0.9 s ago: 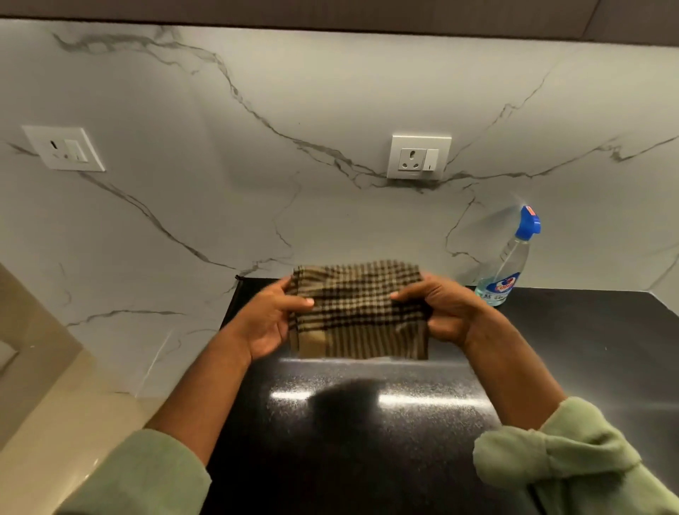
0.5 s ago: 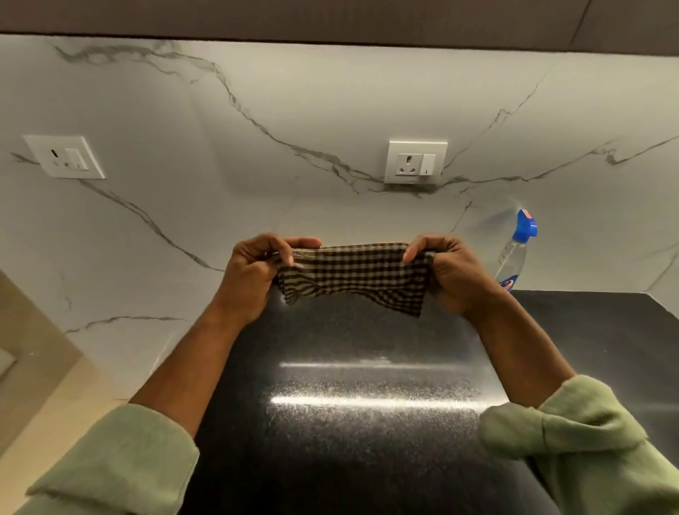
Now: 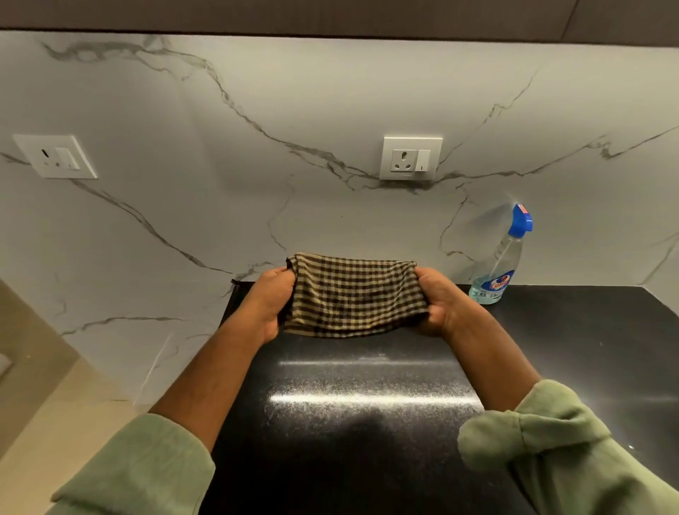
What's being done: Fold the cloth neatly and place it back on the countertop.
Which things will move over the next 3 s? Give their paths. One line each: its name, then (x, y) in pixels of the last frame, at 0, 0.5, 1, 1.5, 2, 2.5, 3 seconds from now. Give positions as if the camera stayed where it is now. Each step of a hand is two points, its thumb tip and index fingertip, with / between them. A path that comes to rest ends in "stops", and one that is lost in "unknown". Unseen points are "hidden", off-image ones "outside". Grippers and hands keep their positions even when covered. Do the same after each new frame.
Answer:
brown checkered cloth: (354, 295) (352, 313) (343, 285) (347, 312) (440, 329) (499, 307) (494, 315)
left hand: (299, 275)/(317, 276) (318, 294)/(322, 301) (346, 291)/(358, 288) (340, 303)/(352, 303) (414, 329)/(405, 325) (487, 314)/(486, 295) (485, 331)/(477, 308)
right hand: (388, 278)/(370, 283) (381, 286)/(378, 291) (348, 287)/(340, 274) (348, 307)/(374, 276) (447, 326)/(444, 321) (513, 306)/(515, 291) (504, 328)/(511, 306)

